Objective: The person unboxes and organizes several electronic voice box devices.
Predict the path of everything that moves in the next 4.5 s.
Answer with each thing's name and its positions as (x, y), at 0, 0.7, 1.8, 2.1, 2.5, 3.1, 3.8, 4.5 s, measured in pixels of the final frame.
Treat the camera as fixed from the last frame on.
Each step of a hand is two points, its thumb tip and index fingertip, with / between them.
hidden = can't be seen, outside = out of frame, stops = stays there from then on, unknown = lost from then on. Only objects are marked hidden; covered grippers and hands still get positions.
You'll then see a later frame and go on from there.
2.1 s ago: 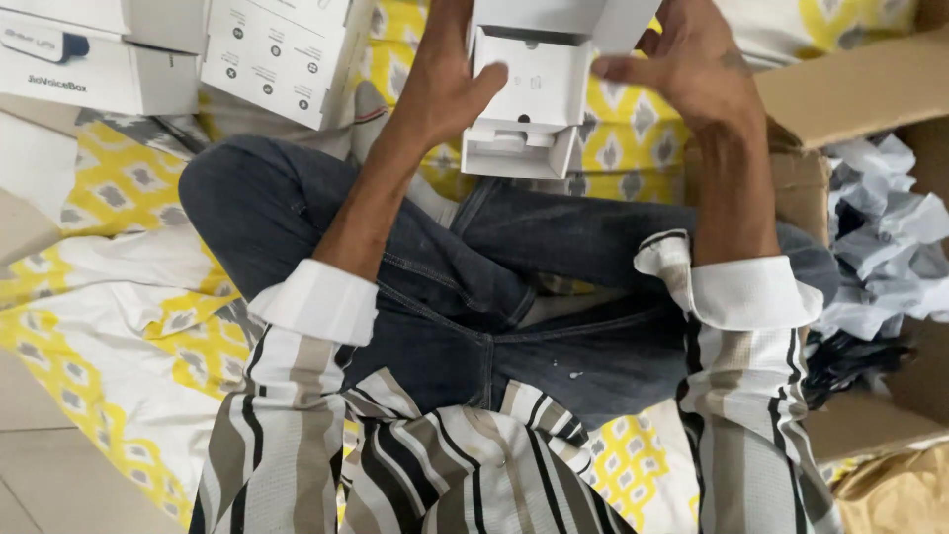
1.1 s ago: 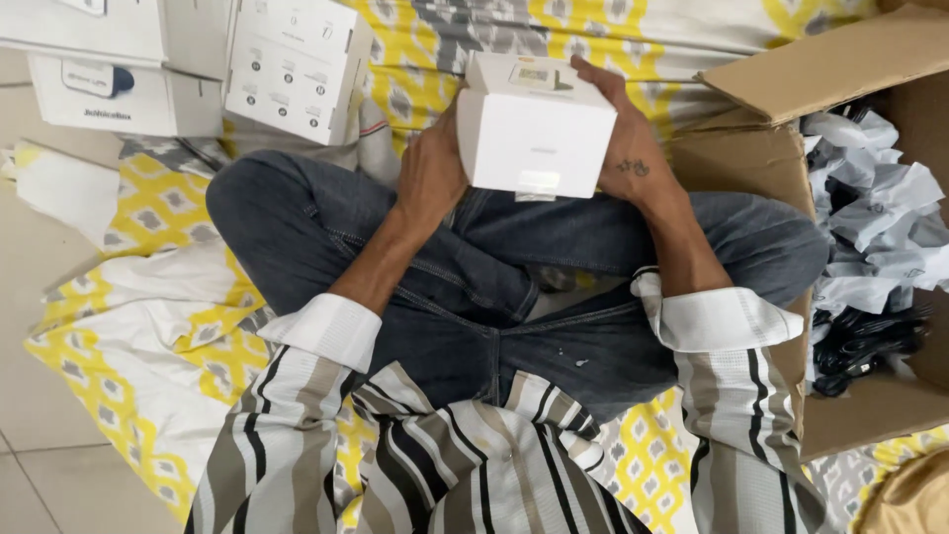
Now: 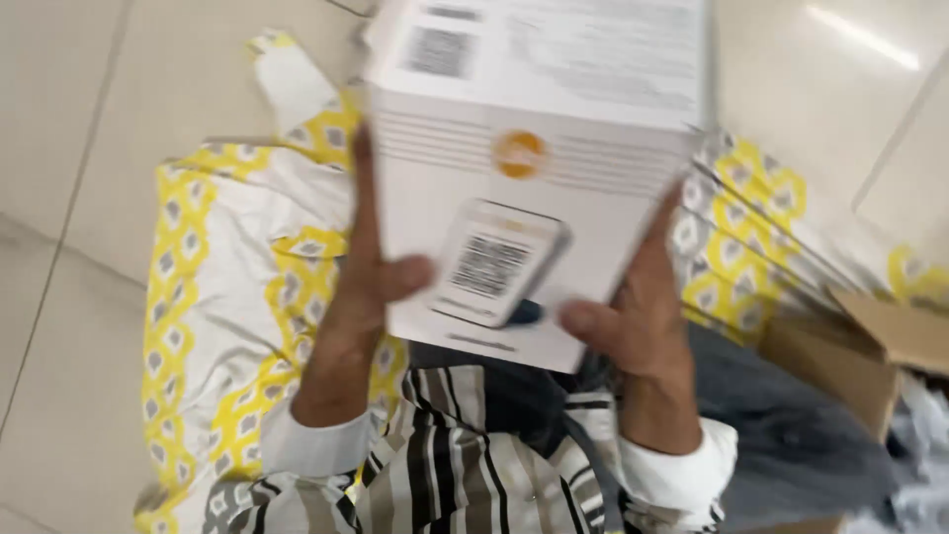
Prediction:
white JioVoiceBox box: (526, 185) (186, 178) hidden hidden hidden hidden hidden hidden
white JioVoiceBox box: hidden hidden hidden outside (754, 306) (745, 268) (731, 265) (688, 241)
left hand: (432, 262)/(383, 105) (157, 273)/(202, 259) unknown
right hand: (564, 300)/(644, 133) (246, 138)/(276, 141) unknown

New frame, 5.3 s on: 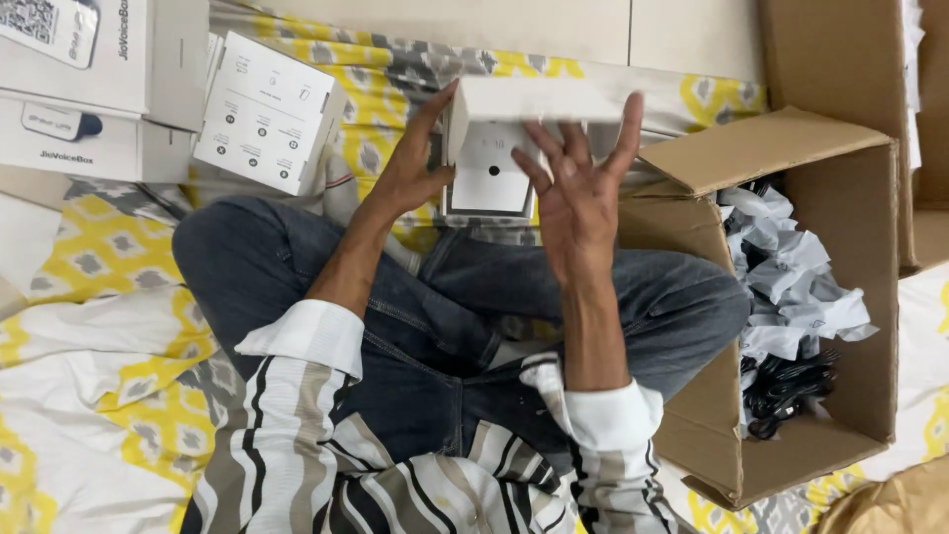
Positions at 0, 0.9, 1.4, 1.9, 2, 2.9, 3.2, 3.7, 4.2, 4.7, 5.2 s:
white JioVoiceBox box: (497, 156) (477, 171) (477, 180) (466, 167) (466, 167) (466, 167) (466, 167) (466, 167) (456, 174) (488, 172) (484, 170)
white cardboard insert: (491, 166) (473, 184) (546, 138) (553, 146) (577, 154) (567, 167) (567, 167) (567, 167) (542, 141) (481, 182) (480, 175)
adapter in translucent bag: hidden hidden (480, 178) (485, 156) (487, 158) (539, 206) (806, 364) hidden hidden hidden hidden
coiled black cable: hidden hidden hidden (501, 159) (501, 159) (577, 229) (778, 375) hidden hidden hidden hidden
left hand: (469, 162)/(456, 88) (436, 107)/(426, 121) (465, 170)/(465, 154) (487, 174)/(471, 137) (489, 180)/(478, 145) (539, 237)/(526, 188) (788, 384)/(807, 337) (692, 319)/(707, 299) (433, 215)/(416, 165) (439, 208)/(429, 154) (437, 209)/(431, 155)
right hand: (567, 161)/(637, 99) (489, 219)/(479, 152) (537, 194)/(592, 120) (546, 177)/(587, 137) (542, 164)/(556, 140) (588, 255)/(592, 236) (750, 388)/(764, 378) (778, 384)/(807, 376) (544, 193)/(567, 121) (494, 228)/(478, 152) (492, 224)/(471, 153)

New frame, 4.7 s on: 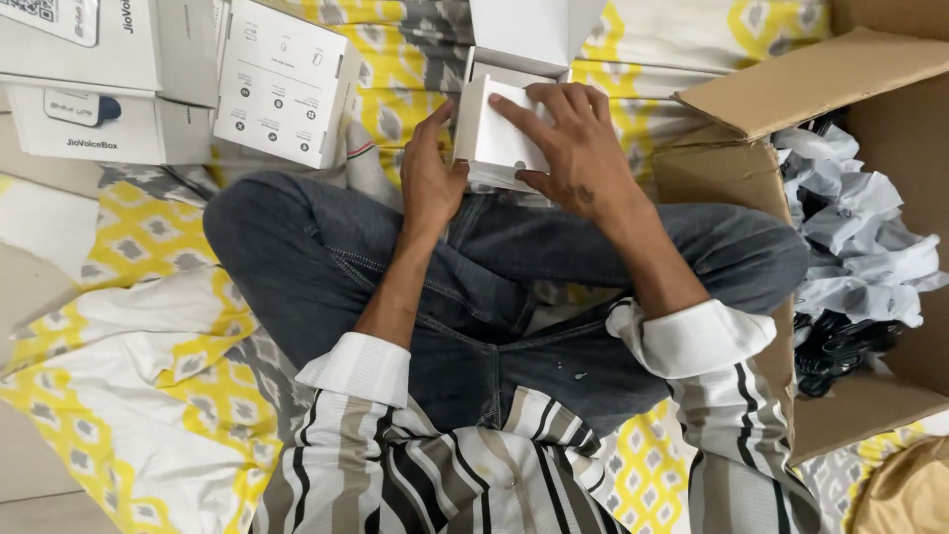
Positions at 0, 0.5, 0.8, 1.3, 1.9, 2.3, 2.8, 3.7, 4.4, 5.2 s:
white JioVoiceBox box: (512, 119) (508, 116) (508, 117) (509, 114) (506, 117) (511, 120) (523, 140) (533, 160) (523, 159) (514, 123)
white cardboard insert: (504, 131) (503, 123) (497, 128) (494, 127) (508, 122) (535, 126) (543, 118) (549, 143) (559, 141) (535, 128)
left hand: (462, 162)/(447, 103) (459, 164)/(449, 105) (460, 165)/(447, 106) (461, 167)/(448, 106) (465, 161)/(447, 98) (514, 165)/(546, 82) (518, 150)/(553, 70) (529, 179)/(554, 101) (514, 139)/(519, 85) (488, 165)/(499, 74)
right hand: (521, 180)/(499, 97) (519, 176)/(492, 99) (507, 173)/(476, 103) (503, 171)/(477, 105) (538, 172)/(587, 59) (548, 170)/(573, 91) (551, 151)/(579, 81) (565, 164)/(582, 90) (576, 185)/(583, 106) (549, 175)/(542, 103)

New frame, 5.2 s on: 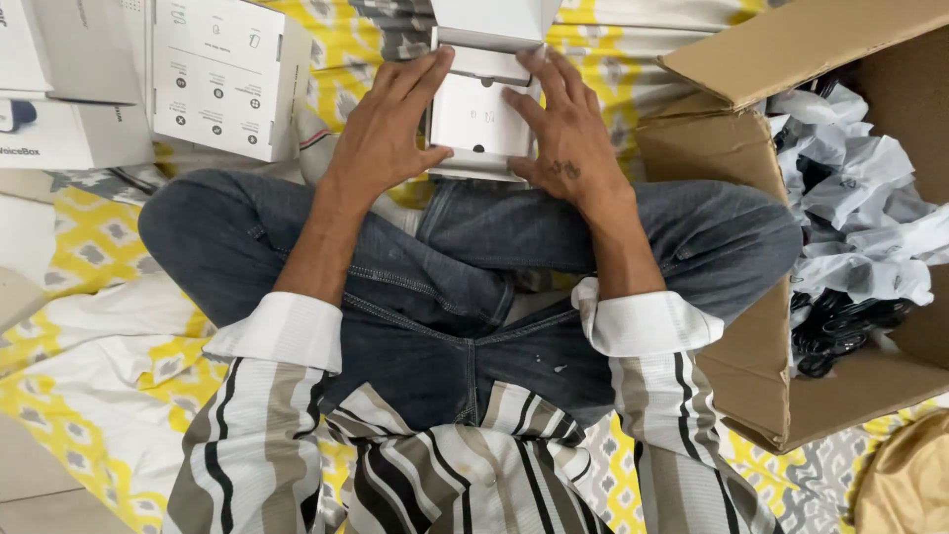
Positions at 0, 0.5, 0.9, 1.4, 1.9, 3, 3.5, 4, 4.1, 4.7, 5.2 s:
white JioVoiceBox box: (483, 107) (486, 96) (492, 109) (515, 114) (526, 111) (495, 112) (425, 115) outside (42, 252) outside outside
white cardboard insert: (482, 116) (489, 86) (489, 86) hidden hidden hidden hidden hidden hidden hidden hidden
left hand: (447, 156)/(447, 52) (466, 121)/(412, 20) outside (463, 135)/(459, 81) (457, 140)/(458, 104) (461, 89)/(436, 56) (387, 145)/(323, 58) outside (5, 286)/(15, 258) (38, 207)/outside (40, 203)/outside
right hand: (515, 167)/(500, 85) (510, 121)/(541, 46) outside/(563, 14) (537, 136)/(543, 62) (542, 131)/(555, 70) (539, 92)/(539, 95) (472, 163)/(508, 31) outside (18, 247)/(33, 179) outside (20, 221)/outside

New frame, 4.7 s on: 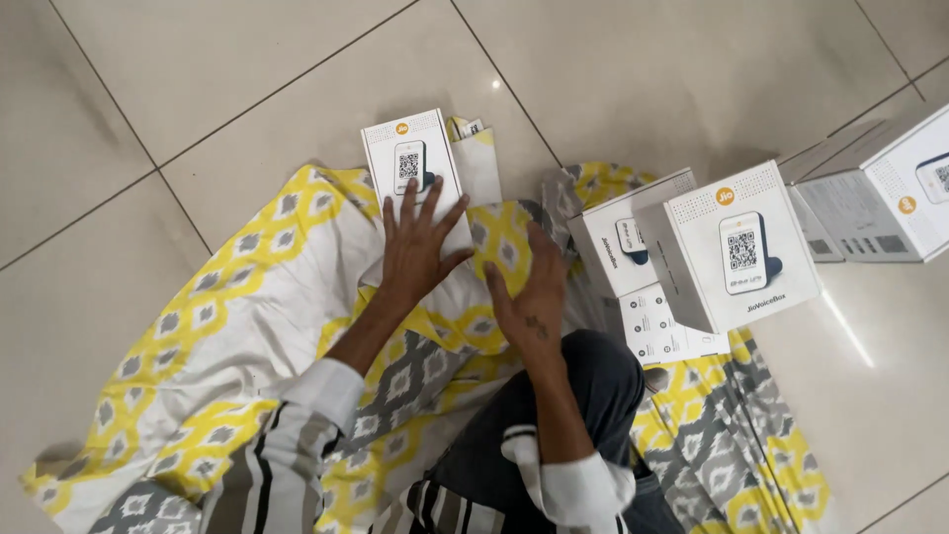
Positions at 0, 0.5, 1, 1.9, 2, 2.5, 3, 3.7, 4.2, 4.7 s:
white JioVoiceBox box: (415, 178) (408, 152) hidden hidden hidden hidden hidden hidden hidden hidden
white JioVoiceBox box: (908, 190) (908, 190) (908, 190) (908, 190) (908, 190) outside (767, 495) (727, 468) (740, 448) (732, 462)
left hand: (467, 247)/(457, 192) (450, 222)/(467, 184) outside (792, 304)/(857, 282) (868, 306)/(948, 271) (943, 186)/outside (715, 506)/(835, 498) (714, 448)/(699, 429) (740, 419)/(736, 400) (724, 412)/(781, 411)
right hand: (491, 269)/(532, 230) (511, 309)/(549, 264) (522, 274)/(562, 237) (678, 458)/(719, 440) (703, 476)/(740, 459) (706, 451)/(732, 442) (785, 530)/(789, 507) (768, 523)/(757, 503) (749, 487)/(743, 509) (713, 500)/(707, 484)

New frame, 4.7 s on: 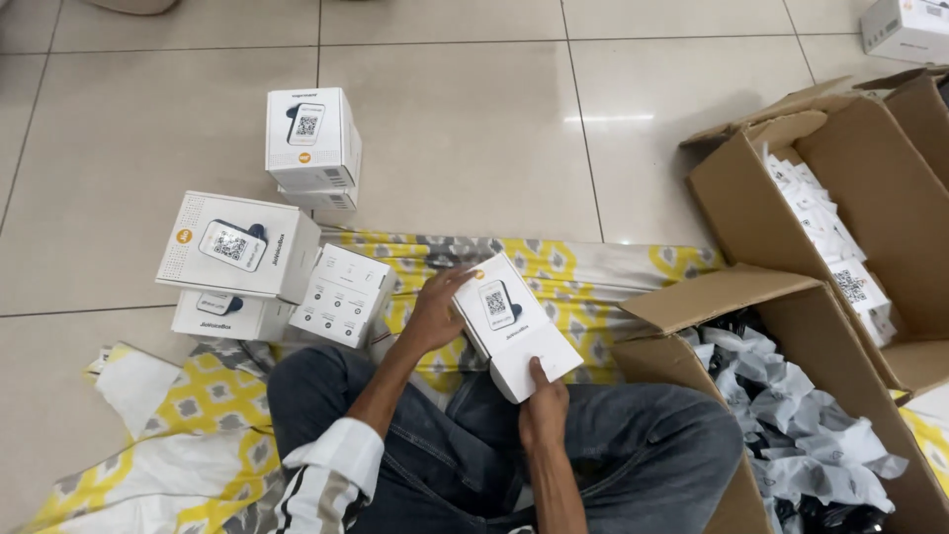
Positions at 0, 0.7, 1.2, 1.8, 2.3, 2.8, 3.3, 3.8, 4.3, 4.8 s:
white JioVoiceBox box: (512, 323) (512, 312) (497, 313) (486, 322) (486, 320) (474, 324) stops
white cardboard insert: hidden hidden (496, 304) (476, 311) (490, 333) (546, 311) (553, 325) stops
adapter in translucent bag: hidden hidden hidden hidden hidden (494, 306) (436, 327) (391, 340) (723, 413) (810, 433)
coiled black cable: hidden hidden hidden hidden hidden hidden (456, 312) (480, 308) (732, 450) hidden
left hand: (463, 313)/(474, 273) (480, 322)/(491, 284) (437, 225)/(436, 227) (454, 340)/(457, 290) (439, 311)/(449, 293) (505, 318)/(480, 297) (430, 338)/(425, 311) (373, 360)/(396, 348) (724, 442)/(714, 391) (801, 458)/(802, 415)
right hand: (532, 357)/(531, 349) (507, 354)/(504, 337) (495, 372)/(492, 355) (489, 328)/(482, 293) (508, 361)/(499, 311) (534, 336)/(561, 306) (470, 318)/(472, 314) (479, 322)/(487, 309) (720, 459)/(756, 437) outside

